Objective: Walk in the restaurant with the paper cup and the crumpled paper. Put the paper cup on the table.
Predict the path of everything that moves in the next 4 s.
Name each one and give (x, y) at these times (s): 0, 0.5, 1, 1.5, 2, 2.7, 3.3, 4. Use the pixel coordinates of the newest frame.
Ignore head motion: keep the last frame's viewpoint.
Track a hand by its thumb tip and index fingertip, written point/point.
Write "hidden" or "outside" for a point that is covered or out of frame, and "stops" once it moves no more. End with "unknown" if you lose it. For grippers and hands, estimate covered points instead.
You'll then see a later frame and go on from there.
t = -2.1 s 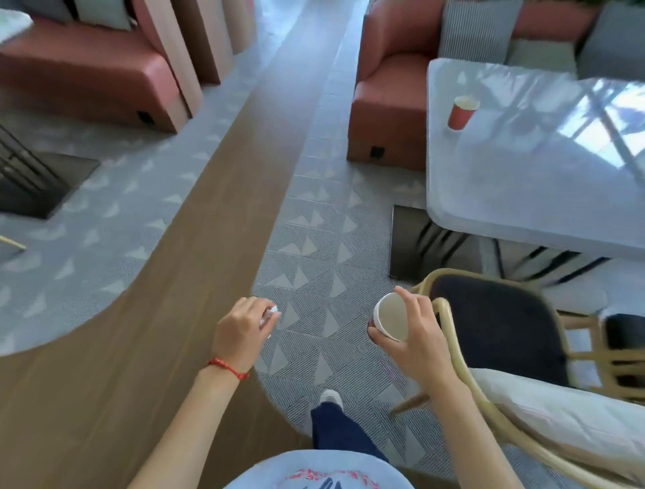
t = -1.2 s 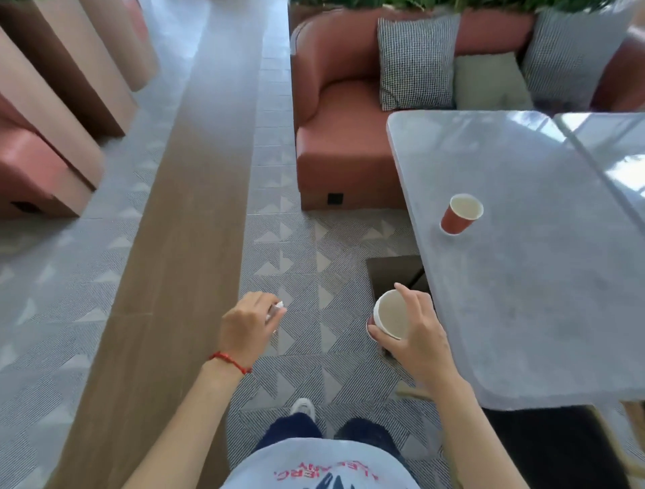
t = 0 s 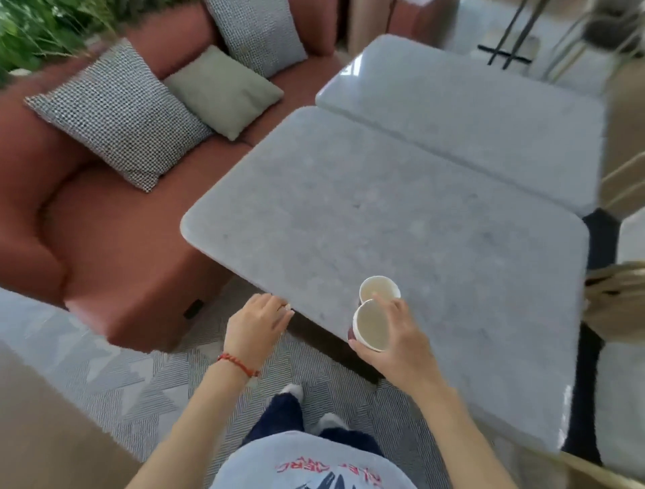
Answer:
red paper cup stack: (370, 327) (397, 282) (377, 293) (405, 319) outside outside outside hidden
crumpled white paper: (287, 308) (301, 285) (290, 287) (317, 288) (452, 354) outside outside outside
left hand: (290, 309)/(282, 312) (306, 289)/(302, 285) (297, 290)/(290, 287) (324, 292)/(320, 287) (453, 361)/(455, 355) outside outside outside
right hand: (349, 340)/(370, 295) (371, 288)/(410, 250) (355, 303)/(388, 270) (383, 320)/(422, 295) (526, 480)/outside outside outside unknown

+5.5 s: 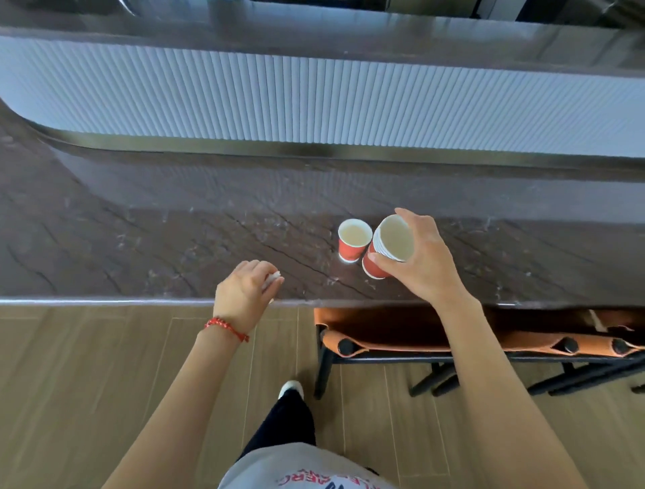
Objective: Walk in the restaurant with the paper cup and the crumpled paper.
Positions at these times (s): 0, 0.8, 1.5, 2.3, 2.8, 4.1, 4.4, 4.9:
red paper cup stack: (389, 243) (350, 226) (375, 233) outside outside outside outside outside
crumpled white paper: (272, 278) (269, 232) (298, 231) (580, 359) outside outside outside outside
red paper cup: (353, 240) (343, 248) hidden hidden hidden hidden hidden hidden
left hand: (281, 276)/(272, 279) (275, 228)/(270, 235) (304, 229)/(298, 233) (586, 361)/(584, 358) outside outside outside outside
right hand: (371, 256)/(394, 208) (335, 237)/(356, 206) (359, 241)/(384, 211) outside outside outside outside outside

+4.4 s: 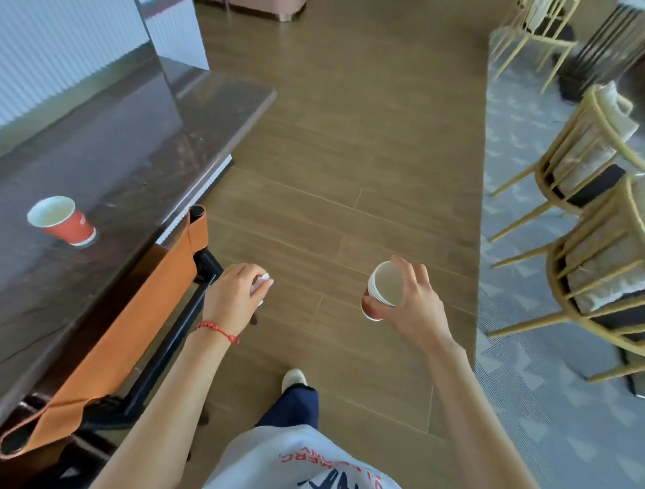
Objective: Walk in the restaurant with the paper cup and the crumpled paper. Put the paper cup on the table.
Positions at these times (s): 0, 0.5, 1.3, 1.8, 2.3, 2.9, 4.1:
red paper cup stack: (384, 288) (269, 188) (89, 157) (9, 168) (40, 210) (66, 180) (422, 167)
crumpled white paper: (261, 282) (164, 249) (39, 273) outside outside outside (356, 138)
left hand: (267, 284)/(262, 279) (171, 246)/(165, 246) (43, 269)/(35, 271) outside outside outside (359, 140)/(357, 136)
right hand: (367, 298)/(392, 255) (257, 203)/(262, 158) (89, 176)/(58, 130) (4, 188)/outside (37, 228)/(19, 195) (59, 196)/(51, 158) (408, 168)/(437, 150)

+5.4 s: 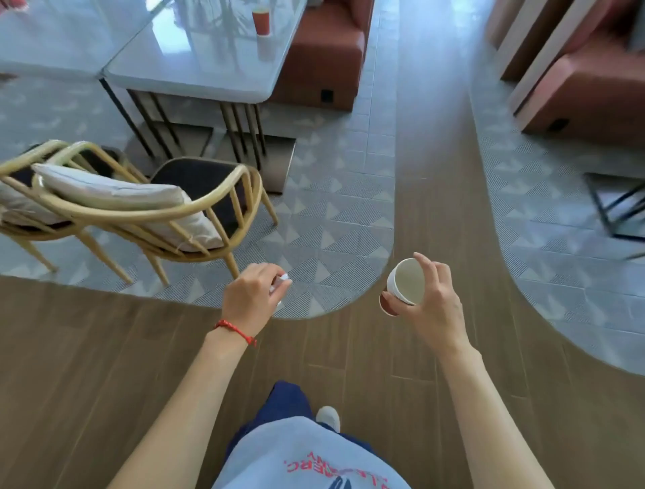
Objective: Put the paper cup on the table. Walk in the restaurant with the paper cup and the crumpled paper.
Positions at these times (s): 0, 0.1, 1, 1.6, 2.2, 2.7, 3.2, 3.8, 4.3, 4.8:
red paper cup stack: (403, 285) (413, 262) (423, 74) (415, 15) outside outside outside (255, 5) (260, 8) (283, 42)
crumpled white paper: (280, 281) (294, 254) (349, 73) (355, 20) (299, 3) (270, 7) (263, 15) (270, 29) (280, 35) (318, 76)
left hand: (284, 285)/(278, 279) (298, 258)/(293, 250) (354, 73)/(348, 73) (360, 15)/(354, 23) (301, 5)/(298, 2) (273, 8)/(272, 7) (264, 14)/(262, 14) (272, 31)/(270, 26) (282, 36)/(281, 33) (313, 73)/(317, 78)
right hand: (384, 293)/(414, 253) (393, 269)/(422, 232) (411, 78)/(429, 59) (406, 20)/(416, 2) outside outside outside (261, 11)/(243, 1) (268, 13)/(246, 4) (295, 47)/(267, 40)

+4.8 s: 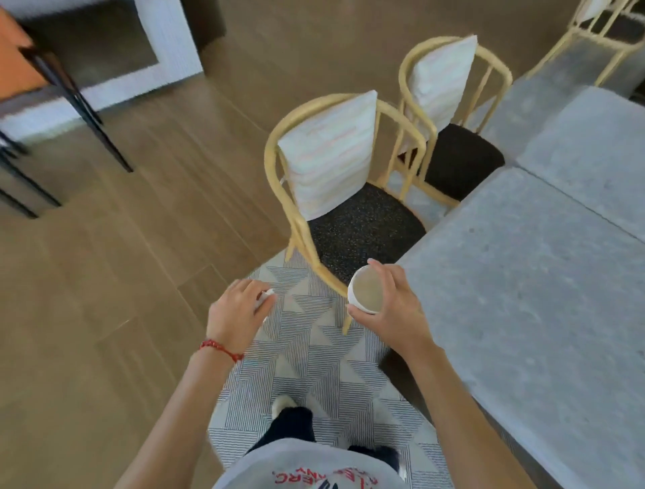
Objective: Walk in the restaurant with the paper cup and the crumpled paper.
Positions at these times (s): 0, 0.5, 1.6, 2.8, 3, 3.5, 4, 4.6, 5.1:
red paper cup stack: (367, 290) (213, 222) (151, 54) outside outside outside outside outside outside
crumpled white paper: (265, 296) (120, 271) (79, 65) outside outside outside outside outside outside
left hand: (274, 292)/(267, 296) (124, 262)/(128, 274) (81, 57)/(83, 71) outside outside outside outside outside outside
right hand: (348, 307)/(370, 258) (200, 239)/(204, 195) (140, 61)/(153, 37) outside outside outside outside outside outside

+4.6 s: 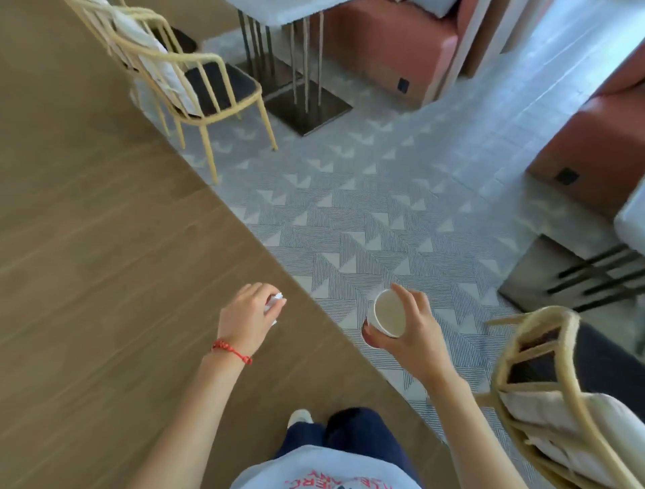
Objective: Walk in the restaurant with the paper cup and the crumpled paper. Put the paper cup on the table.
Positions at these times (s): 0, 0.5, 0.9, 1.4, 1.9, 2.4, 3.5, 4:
red paper cup stack: (386, 315) (486, 219) (536, 160) (572, 96) (627, 92) outside outside outside
crumpled white paper: (274, 300) (403, 193) (460, 136) (507, 77) (576, 70) outside outside outside
left hand: (278, 301)/(275, 302) (404, 201)/(403, 194) (460, 143)/(460, 135) (507, 84)/(509, 75) (574, 76)/(577, 69) outside outside outside
right hand: (365, 326)/(391, 281) (468, 223)/(501, 198) (519, 161)/(552, 143) (555, 96)/(589, 84) (609, 91)/outside outside outside outside

